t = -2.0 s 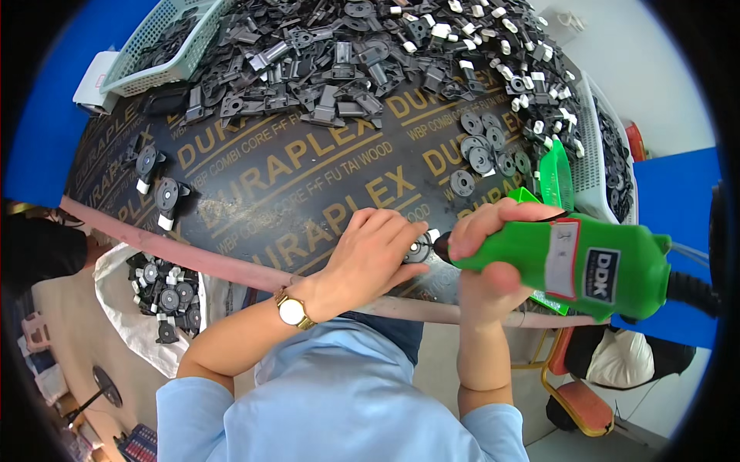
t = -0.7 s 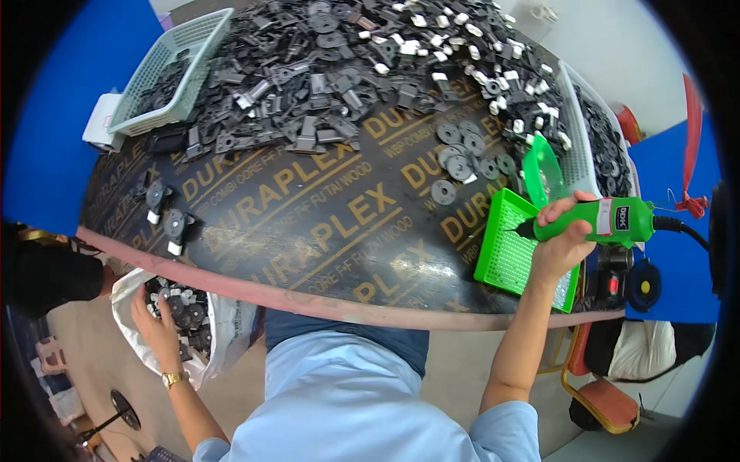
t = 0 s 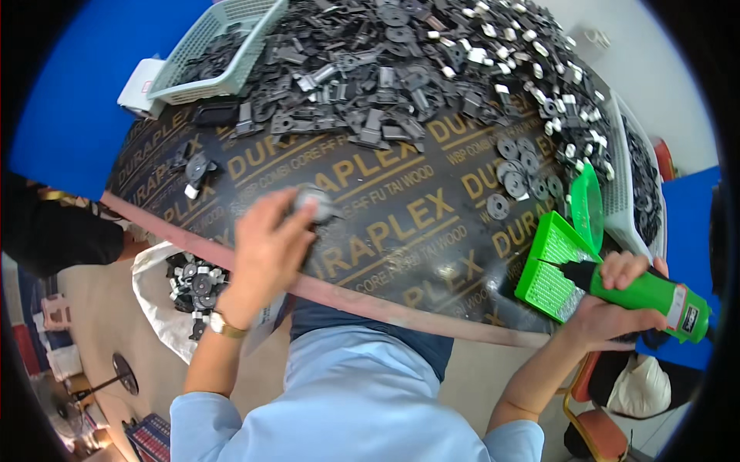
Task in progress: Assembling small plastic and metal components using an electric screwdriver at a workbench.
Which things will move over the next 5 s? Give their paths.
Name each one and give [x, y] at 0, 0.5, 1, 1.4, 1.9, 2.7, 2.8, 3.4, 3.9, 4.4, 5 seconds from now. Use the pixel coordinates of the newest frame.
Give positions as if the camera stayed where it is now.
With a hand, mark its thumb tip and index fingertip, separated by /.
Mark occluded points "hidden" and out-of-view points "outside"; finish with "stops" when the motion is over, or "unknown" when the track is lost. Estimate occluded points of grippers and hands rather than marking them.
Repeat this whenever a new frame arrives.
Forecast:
green electric screwdriver: [647, 298] [611, 288] [605, 283] [594, 258] [653, 290] [637, 260] [638, 256] [624, 293] [602, 281] [600, 274] [638, 264]
black disc assembly with white cap: [312, 207] [473, 266] [472, 267] [471, 268] [472, 267] [470, 271] [470, 271] [469, 262] [466, 263] [468, 264] [472, 263]
left hand: [305, 238]/[314, 204] [435, 293]/[473, 263] [436, 291]/[473, 262] [438, 289]/[471, 264] [432, 292]/[469, 263] [441, 303]/[459, 275] [441, 304]/[461, 274] [443, 296]/[465, 266] [445, 297]/[466, 264] [449, 297]/[468, 266] [436, 282]/[455, 260]
right hand: [662, 336]/[651, 253] [596, 367]/[594, 227] [592, 355]/[578, 228] [543, 285]/[542, 214] [652, 306]/[647, 240] [637, 270]/[625, 226] [637, 262]/[624, 224] [617, 356]/[614, 234] [558, 342]/[559, 217] [580, 309]/[573, 208] [636, 277]/[627, 226]

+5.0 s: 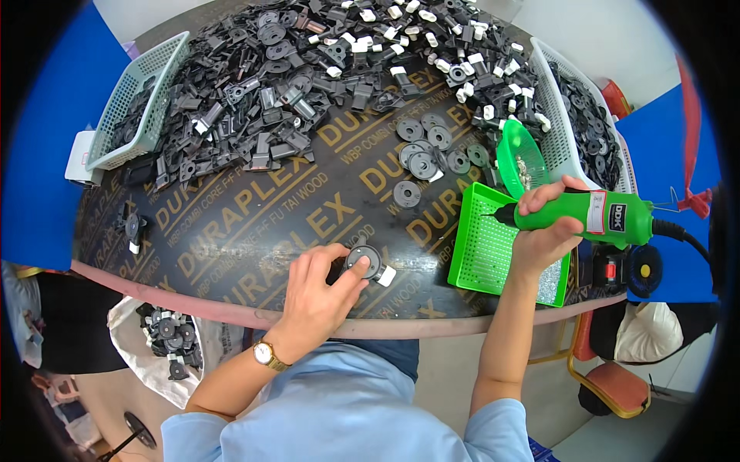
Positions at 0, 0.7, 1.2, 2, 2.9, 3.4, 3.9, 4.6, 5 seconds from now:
green electric screwdriver: [584, 215] [602, 229] [502, 284] [461, 243] [576, 182] [599, 203] [602, 258] [564, 253] [546, 262]
black disc assembly with white cap: [364, 263] [367, 258] [374, 258] [374, 262] [154, 317] hidden hidden hidden hidden
black disc assembly with white cap: [133, 229] [133, 229] [133, 229] [133, 229] [133, 229] [133, 229] [184, 219] [335, 255] [342, 255]
left hand: [358, 285]/[366, 260] [366, 283]/[366, 261] [371, 281]/[375, 259] [378, 283]/[375, 263] [159, 324]/[142, 315] [159, 265]/[127, 247] [192, 246]/[186, 236] [325, 290]/[316, 271] [354, 280]/[348, 233]
right hand: [581, 231]/[562, 173] [609, 257]/[584, 177] [490, 380]/[463, 220] [408, 301]/[424, 186] [569, 186]/[553, 150] [608, 214]/[591, 166] [613, 318]/[595, 187] [573, 330]/[541, 179] [550, 345]/[516, 190]

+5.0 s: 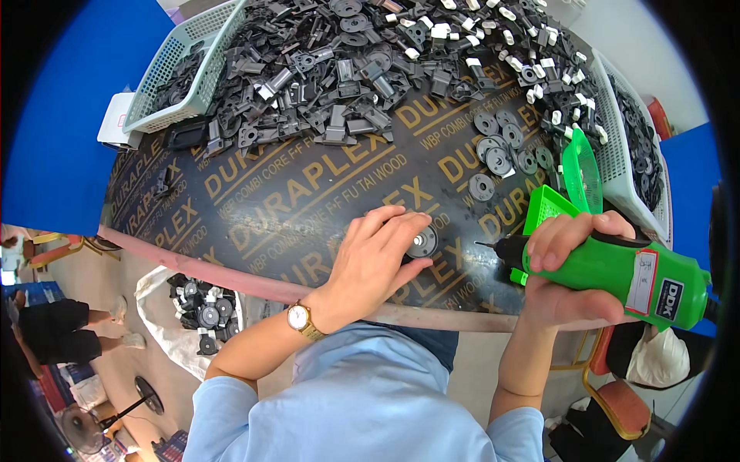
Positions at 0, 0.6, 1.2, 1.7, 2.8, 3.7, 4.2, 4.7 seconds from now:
green electric screwdriver: [619, 273] [614, 273] [606, 281] [588, 240] [534, 166] [640, 213] [636, 207] [646, 216]
black disc assembly with white cap: [420, 241] [411, 240] [417, 246] [422, 239] [425, 239] [433, 232] stops
left hand: [420, 268]/[424, 219] [415, 266]/[413, 212] [426, 266]/[419, 225] [436, 260]/[423, 220] [441, 257]/[427, 224] [432, 251]/[424, 212] [441, 253]/[425, 212] [440, 252]/[423, 210]
right hand: [615, 345]/[599, 203] [611, 345]/[597, 205] [588, 360]/[585, 211] [573, 329]/[549, 164] [430, 203]/[468, 146] [632, 209]/[625, 178] [626, 207]/[619, 174] [648, 223]/[634, 174]

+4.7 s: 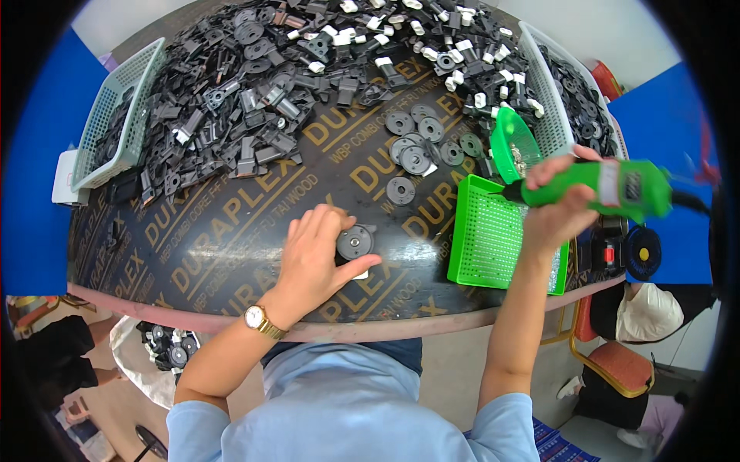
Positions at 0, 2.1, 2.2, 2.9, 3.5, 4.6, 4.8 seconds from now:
green electric screwdriver: [593, 188] [587, 177] [588, 176] [489, 263] [402, 187] [671, 188] [665, 185]
black disc assembly with white cap: [355, 243] [344, 237] [344, 237] [356, 226] [360, 225] hidden hidden
left hand: [372, 263]/[347, 224] [360, 247]/[355, 218] [360, 247]/[355, 218] [372, 248]/[363, 205] [373, 247]/[363, 204] [110, 304]/[98, 296] [134, 252]/[125, 241]
right hand: [595, 197]/[574, 144] [576, 189]/[557, 145] [576, 188]/[557, 146] [562, 290]/[468, 138] [336, 221]/[375, 151] [654, 175]/[650, 163] [643, 170]/[645, 163]

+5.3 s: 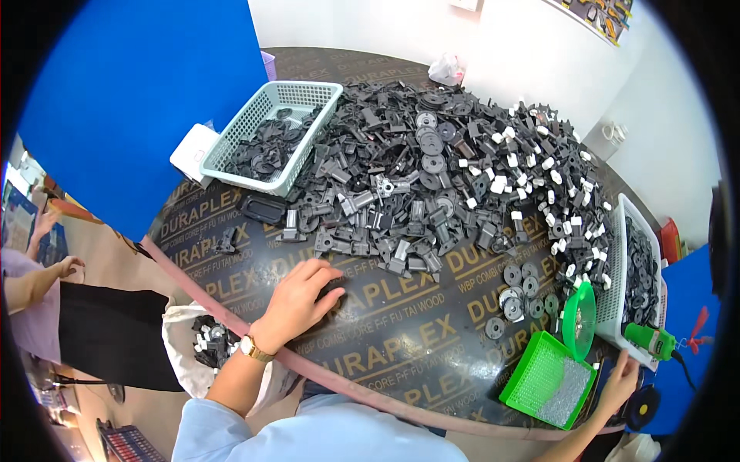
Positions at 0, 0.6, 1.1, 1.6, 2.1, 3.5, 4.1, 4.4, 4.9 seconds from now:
black bracket with white cap: hidden hidden hidden hidden hidden [464, 302] [452, 322] [418, 354] [418, 354]
bunch of black brackets with white caps: [518, 185] [518, 185] [527, 181] [528, 186] [505, 254] stops
left hand: [341, 291]/[339, 273] [456, 194]/[457, 175] [513, 173]/[512, 137] [508, 196]/[529, 171] [450, 266]/[467, 249] [424, 257]/[430, 236] [433, 311]/[439, 302] [460, 325]/[474, 302] [428, 270]/[438, 233]
right hand: [627, 351]/[622, 362] [537, 342]/[546, 336] [553, 204]/[564, 195] [529, 201]/[543, 189] [536, 323]/[558, 285] [469, 362]/[472, 357] [470, 354]/[480, 342] [491, 323]/[501, 308] [463, 325]/[477, 299]

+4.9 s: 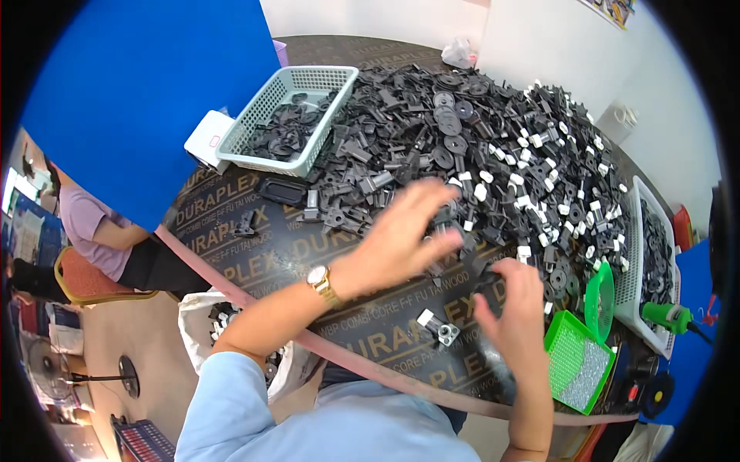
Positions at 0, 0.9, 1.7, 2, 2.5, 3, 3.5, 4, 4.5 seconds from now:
round green plastic sieve bowl: [599, 303] [599, 303] [595, 298] [595, 297] [627, 309] [602, 302] [591, 292] stops
handful of small metal bushings: hidden hidden hidden hidden hidden hidden [586, 284] [585, 283] [513, 332]
left hand: [447, 240]/[456, 202] [464, 341]/[506, 312] [456, 326]/[481, 303] [543, 311]/[560, 305] [568, 304]/[585, 294] [558, 299]/[576, 279] [506, 324]/[531, 301] [459, 348]/[489, 323] [461, 327]/[492, 297]
right hand: [484, 297]/[497, 268] [506, 379]/[521, 363] [587, 310]/[595, 284] [588, 308]/[590, 304] [610, 354]/[614, 341] [586, 337]/[589, 329] [581, 292]/[593, 287] [582, 283]/[585, 280] [513, 338]/[513, 331]

